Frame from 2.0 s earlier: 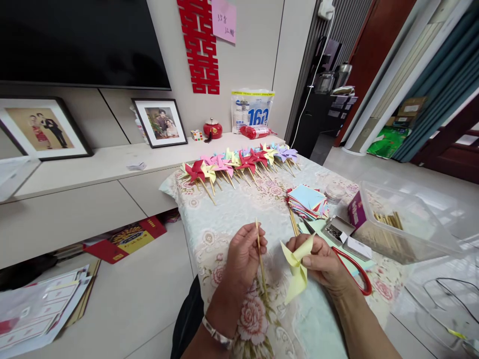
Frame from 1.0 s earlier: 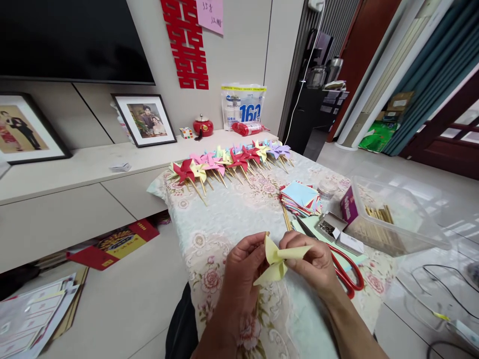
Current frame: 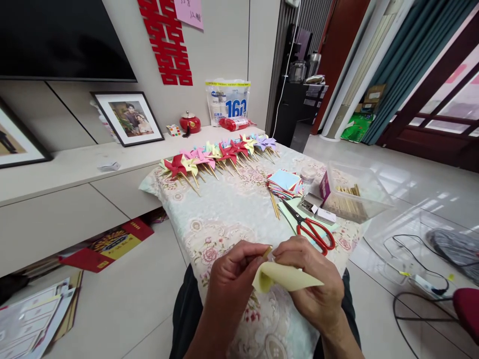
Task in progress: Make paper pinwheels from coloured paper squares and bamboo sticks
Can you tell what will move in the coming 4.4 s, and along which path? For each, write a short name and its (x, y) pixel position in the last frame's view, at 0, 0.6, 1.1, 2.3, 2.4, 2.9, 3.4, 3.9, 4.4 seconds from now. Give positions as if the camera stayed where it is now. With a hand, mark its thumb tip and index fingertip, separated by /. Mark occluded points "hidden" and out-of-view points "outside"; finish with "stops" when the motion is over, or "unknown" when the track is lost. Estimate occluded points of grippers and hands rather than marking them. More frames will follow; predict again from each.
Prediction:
yellow paper pinwheel: (278, 277) (278, 283) (276, 288) (279, 290) (280, 288) (282, 288) (279, 293) (278, 284) (279, 285)
bamboo stick: (262, 261) (267, 265) (267, 267) (267, 269) (268, 269) (270, 270) (264, 262) (267, 265) (267, 265)
left hand: (269, 257)/(271, 251) (270, 263)/(272, 262) (268, 266)/(268, 271) (268, 269)/(269, 277) (268, 269)/(269, 277) (266, 268)/(272, 279) (264, 261)/(268, 265) (265, 267)/(270, 268) (266, 272)/(270, 268)
right hand: (283, 265)/(275, 269) (284, 270)/(276, 273) (282, 274)/(273, 277) (278, 276)/(274, 283) (279, 275)/(275, 281) (287, 272)/(275, 277) (281, 277)/(274, 282) (280, 271)/(272, 277) (282, 269)/(273, 274)

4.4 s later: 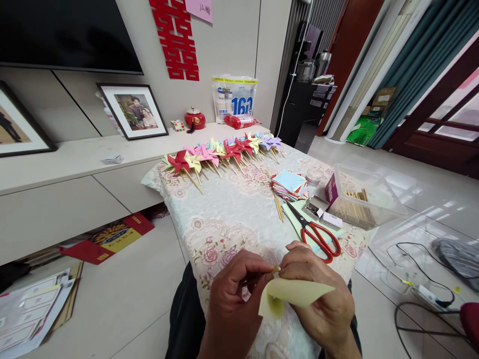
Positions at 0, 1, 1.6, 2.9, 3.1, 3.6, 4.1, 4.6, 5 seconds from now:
yellow paper pinwheel: (287, 295) (297, 301) (300, 307) (297, 318) (281, 291) (263, 249) (262, 217) (261, 193) (262, 194)
bamboo stick: (272, 272) (276, 279) hidden (246, 289) hidden hidden hidden (255, 219) (256, 219)
silver thumbtack: hidden hidden hidden hidden hidden (264, 246) (263, 213) (262, 190) (263, 191)
left hand: (271, 279)/(276, 275) (272, 286)/(281, 281) (269, 289)/(280, 286) (268, 302)/(286, 302) (268, 291)/(283, 295) (265, 262)/(262, 260) unknown
right hand: (289, 277)/(280, 283) (296, 279)/(285, 289) (296, 283)/(284, 283) (289, 300)/(293, 302) (287, 281)/(287, 286) (268, 245)/(268, 246) (271, 176)/(266, 172) (275, 185)/(265, 180) (275, 188)/(264, 185)

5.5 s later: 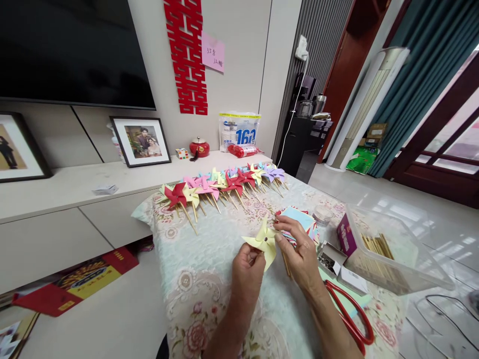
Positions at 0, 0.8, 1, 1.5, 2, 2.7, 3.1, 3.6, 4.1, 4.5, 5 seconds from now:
yellow paper pinwheel: (264, 242) (264, 241) (281, 280) (281, 280) (281, 280) (284, 273) (270, 271) (267, 270) (267, 272) (268, 275) (268, 277)
bamboo stick: (258, 282) (255, 279) (252, 272) (253, 254) (255, 260) (255, 294) (255, 320) (242, 327) stops
silver thumbtack: (266, 239) (266, 239) hidden hidden hidden hidden hidden (269, 274) (269, 275) stops
left hand: (269, 254)/(266, 247) (264, 249)/(260, 242) (257, 247)/(251, 238) (257, 256)/(255, 244) (265, 288)/(272, 262) (271, 285)/(274, 276) (271, 278)/(267, 273) (268, 278)/(264, 275) (266, 280)/(264, 277) (269, 281)/(265, 278) (271, 286)/(268, 285)
right hand: (278, 234)/(274, 228) (279, 232)/(276, 232) (273, 234)/(269, 239) (280, 228)/(277, 233) (286, 224)/(284, 230) (286, 224)/(282, 229) (292, 227)/(286, 230) (274, 269)/(270, 259) (275, 272)/(271, 260) (276, 262)/(272, 262) (274, 266)/(272, 266)

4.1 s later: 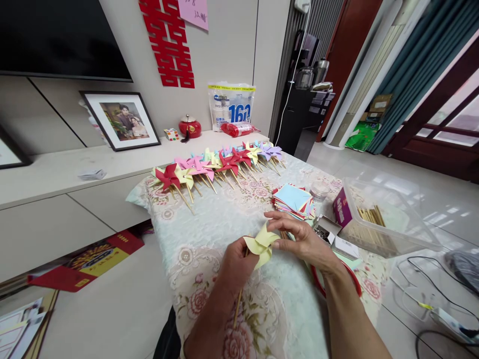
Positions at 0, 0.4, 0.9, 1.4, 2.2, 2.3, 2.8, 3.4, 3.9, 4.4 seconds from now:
yellow paper pinwheel: (263, 244) (264, 247) (264, 249) (265, 248) (266, 244) (266, 244) (260, 242) (256, 242) (254, 239) (253, 235)
bamboo stick: (239, 292) (240, 292) (239, 294) (236, 293) (248, 275) (247, 276) hidden hidden hidden hidden
left hand: (263, 251)/(261, 249) (266, 253)/(262, 250) (267, 257)/(265, 256) (261, 254)/(265, 247) (249, 249)/(254, 241) (249, 250)/(253, 240) (253, 250)/(257, 237) (253, 250)/(257, 242) (253, 248)/(258, 245) (252, 245)/(256, 247)
right hand: (271, 244)/(267, 234) (272, 235)/(268, 235) (270, 239)/(268, 239) (271, 244)/(266, 238) (270, 236)/(269, 237) (270, 235)/(268, 235) (269, 236)/(263, 234) (268, 244)/(261, 244) (267, 245)/(264, 247) (267, 247)/(263, 248)

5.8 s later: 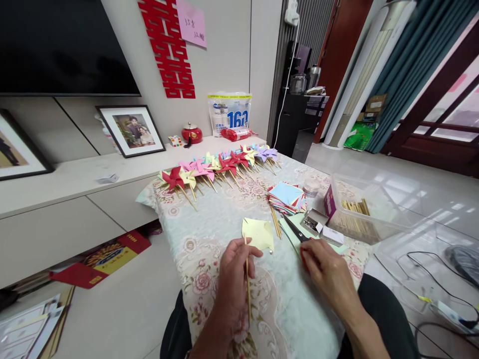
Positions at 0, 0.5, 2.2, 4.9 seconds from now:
yellow paper pinwheel: (258, 234) (258, 234) (258, 234) (185, 201)
bamboo stick: (248, 282) (248, 280) (251, 293) hidden
red-handled scissors: (305, 242) (307, 245) (312, 311) hidden
left hand: (250, 242)/(251, 241) (256, 258)/(260, 262) (262, 283)/(256, 295) (194, 227)/(181, 217)
right hand: (307, 253)/(300, 252) (326, 268)/(316, 251) (323, 355)/(328, 355) unknown

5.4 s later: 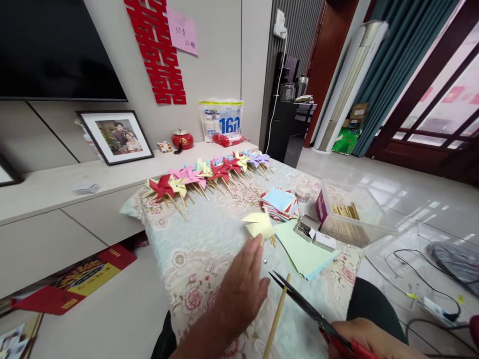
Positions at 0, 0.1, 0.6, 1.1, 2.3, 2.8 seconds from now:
yellow paper pinwheel: (259, 224) (274, 230) (291, 237) (297, 250) (289, 247) (286, 246)
bamboo stick: hidden hidden (284, 277) (286, 250) hidden hidden
red-handled scissors: hidden hidden (344, 282) (338, 265) (307, 222) (306, 221)
left hand: (261, 277)/(266, 245) (276, 282)/(282, 252) (297, 291)/(301, 259) (308, 308)/(302, 297) (311, 299)/(301, 297) (309, 290)/(299, 294)

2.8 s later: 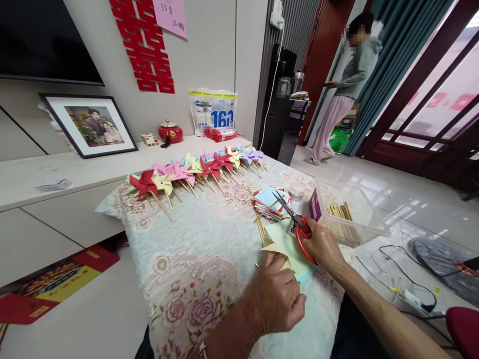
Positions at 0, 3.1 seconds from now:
red-handled scissors: (299, 221) (291, 318)
left hand: (301, 295)/(291, 300) (253, 294)/(249, 298)
right hand: (298, 230)/(299, 228) (293, 345)/(311, 348)

